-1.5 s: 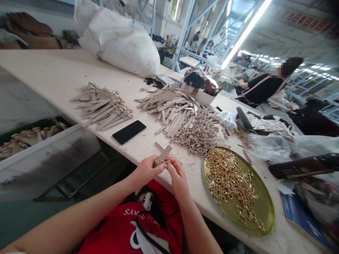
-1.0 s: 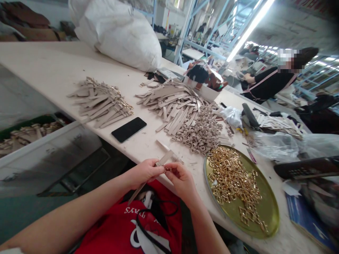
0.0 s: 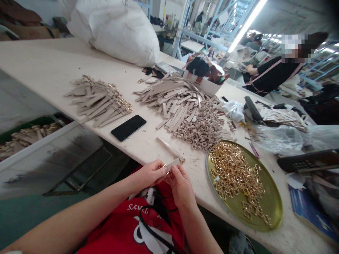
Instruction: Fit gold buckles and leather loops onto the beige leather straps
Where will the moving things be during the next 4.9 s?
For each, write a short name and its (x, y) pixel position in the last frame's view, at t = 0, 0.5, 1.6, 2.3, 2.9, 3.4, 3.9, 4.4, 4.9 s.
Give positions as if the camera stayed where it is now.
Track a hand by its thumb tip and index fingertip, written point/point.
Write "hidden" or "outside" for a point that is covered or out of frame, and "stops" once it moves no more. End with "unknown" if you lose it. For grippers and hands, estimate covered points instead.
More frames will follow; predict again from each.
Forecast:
beige leather strap: (168, 167) (170, 174) (170, 172) (173, 165) (177, 162) (167, 169) (168, 166) (167, 165) (166, 169)
gold buckle: (166, 170) (166, 176) (164, 172) hidden hidden hidden (161, 164) (172, 167) (178, 167)
small beige leather loop: hidden hidden hidden hidden (197, 157) (174, 168) (168, 166) stops
left hand: (169, 169)/(164, 173) (171, 179)/(165, 182) (170, 178)/(163, 182) (179, 165)/(172, 170) (179, 163)/(174, 168) (169, 171)/(167, 176) (164, 170)/(167, 164) (170, 164)/(167, 161) (169, 173)/(167, 171)
right hand: (173, 167)/(171, 169) (173, 176)/(170, 176) (171, 175)/(172, 177) (223, 157)/(221, 155) (198, 156)/(200, 155) (176, 167)/(178, 166) (181, 164)/(172, 167) (174, 164)/(170, 164) (173, 167)/(177, 167)

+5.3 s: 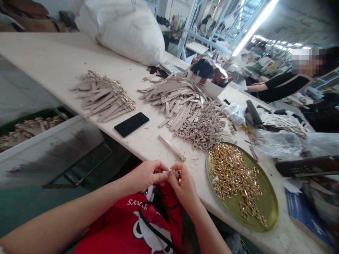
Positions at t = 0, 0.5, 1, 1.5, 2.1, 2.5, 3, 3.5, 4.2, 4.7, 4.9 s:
beige leather strap: (164, 173) (164, 178) (167, 174) (167, 148) (161, 144) stops
gold buckle: (176, 174) (177, 179) (180, 175) (178, 154) (179, 157) stops
small beige leather loop: (168, 174) (168, 179) (171, 172) (175, 150) (175, 153) hidden hidden hidden hidden hidden hidden
beige leather strap: hidden hidden hidden hidden (160, 113) (141, 180) (149, 177) (167, 156) (165, 165) (168, 164) (165, 155)
small beige leather loop: hidden hidden hidden hidden hidden hidden (182, 149) (180, 148) (175, 158) (171, 163) hidden
left hand: (171, 177)/(169, 175) (172, 182)/(167, 181) (171, 174)/(167, 182) (171, 137)/(166, 138) (157, 115)/(154, 115) (161, 144)/(160, 147) (164, 159)/(170, 154) (173, 153)/(171, 162) (170, 162)/(170, 170) (169, 166)/(172, 161) (167, 155)/(169, 156)
right hand: (171, 173)/(172, 171) (171, 179)/(171, 178) (175, 173)/(173, 172) (177, 154)/(178, 151) (188, 154)/(188, 151) (186, 142)/(184, 142) (186, 148)/(183, 144) (183, 147)/(182, 147) (177, 159)/(176, 159) (173, 163)/(177, 155) (174, 156)/(179, 146)

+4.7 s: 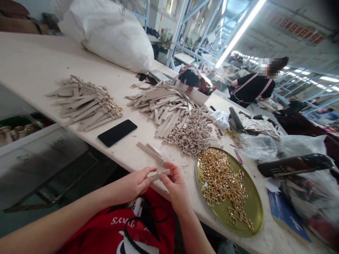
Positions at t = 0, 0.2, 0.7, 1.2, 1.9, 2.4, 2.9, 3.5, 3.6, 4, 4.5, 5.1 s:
beige leather strap: (156, 176) (152, 165) (149, 149) (148, 152) (149, 166) (154, 174) (162, 163) (158, 159) (158, 158) (158, 170) (161, 174) (161, 177)
gold buckle: hidden hidden hidden hidden hidden (199, 159) (171, 165) (165, 162) (164, 162) (167, 165) (156, 177) (158, 177)
left hand: (156, 179)/(160, 171) (154, 166)/(157, 166) (151, 148)/(151, 156) (150, 152)/(150, 160) (152, 166)/(150, 174) (155, 175)/(153, 183) (171, 168)/(170, 170) (162, 161)/(161, 166) (161, 160)/(161, 166) (157, 172)/(156, 179) (158, 179)/(157, 184) (158, 182)/(155, 187)
right hand: (161, 175)/(165, 165) (162, 166)/(167, 155) (169, 139)/(169, 139) (175, 150)/(176, 147) (201, 159)/(201, 158) (203, 161)/(202, 162) (173, 168)/(171, 166) (166, 164)/(165, 160) (167, 163)/(166, 160) (169, 164)/(167, 161) (161, 176)/(161, 174) (161, 179)/(161, 179)

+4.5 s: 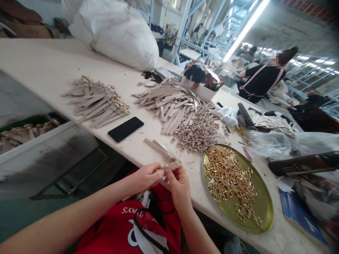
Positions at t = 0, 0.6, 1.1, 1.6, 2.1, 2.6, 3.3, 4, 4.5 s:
beige leather strap: (168, 168) (168, 171) (167, 170) (168, 174) (172, 167) (174, 160) (164, 162) (164, 170) (165, 165)
gold buckle: (163, 171) (165, 171) (162, 171) (162, 175) (165, 167) hidden hidden (156, 173) (158, 165)
small beige leather loop: hidden hidden hidden hidden hidden hidden (175, 163) (169, 167) (167, 165)
left hand: (165, 173)/(164, 177) (165, 175)/(163, 180) (166, 174)/(161, 178) (167, 179)/(159, 181) (172, 169)/(163, 173) (176, 161)/(171, 168) (164, 165)/(163, 170) (164, 172)/(160, 180) (162, 168)/(163, 163)
right hand: (168, 170)/(168, 168) (168, 173)/(168, 173) (169, 172)/(166, 173) (167, 175)/(170, 177) (171, 167)/(173, 168) (201, 151)/(201, 151) (178, 163)/(180, 160) (172, 167)/(173, 167) (175, 164)/(170, 164)

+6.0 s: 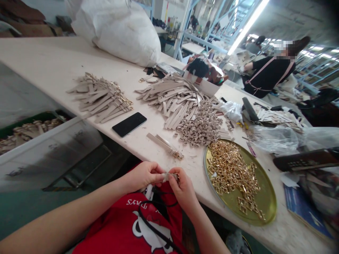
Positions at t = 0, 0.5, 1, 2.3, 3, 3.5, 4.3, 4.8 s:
beige leather strap: (163, 176) (165, 177) (171, 148) (160, 142) stops
small beige leather loop: (167, 176) (169, 176) (178, 149) hidden hidden hidden hidden hidden
beige leather strap: hidden hidden hidden (146, 180) (161, 162) (177, 153) (175, 156) (164, 159)
small beige leather loop: hidden hidden hidden hidden (168, 159) (183, 151) hidden hidden
gold buckle: hidden hidden hidden hidden hidden hidden (192, 156) (172, 162)
left hand: (168, 178)/(164, 177) (171, 175)/(168, 175) (175, 149)/(170, 151) (166, 163)/(167, 152) (167, 161)/(164, 166) (174, 155)/(175, 154) (179, 161)/(177, 162) (171, 163)/(169, 166)
right hand: (170, 177)/(170, 176) (172, 173)/(170, 175) (181, 148)/(179, 148) (185, 145)/(184, 143) (171, 159)/(169, 156) (181, 157)/(188, 147) (196, 156)/(195, 152) (171, 166)/(173, 159)

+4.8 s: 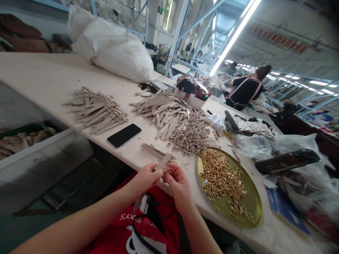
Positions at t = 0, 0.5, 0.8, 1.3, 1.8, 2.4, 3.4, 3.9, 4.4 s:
beige leather strap: (159, 167) (162, 171) (162, 172) (167, 171) (169, 175) (167, 168) (166, 165) (164, 170) (168, 168)
gold buckle: (167, 169) (171, 166) (171, 167) (162, 171) (162, 176) hidden hidden hidden hidden
small beige leather loop: hidden hidden hidden hidden hidden hidden (185, 158) (169, 169) (168, 169)
left hand: (166, 170)/(164, 173) (160, 173)/(159, 179) (158, 173)/(155, 180) (165, 174)/(162, 178) (165, 180)/(160, 182) (169, 167)/(167, 171) (166, 165)/(164, 170) (168, 172)/(167, 177) (165, 169)/(164, 166)
right hand: (166, 173)/(167, 167) (173, 167)/(174, 164) (171, 168)/(171, 165) (169, 170)/(166, 171) (167, 177)/(167, 179) (191, 157)/(188, 157) (187, 153)/(184, 155) (170, 168)/(168, 169) (177, 163)/(170, 171)

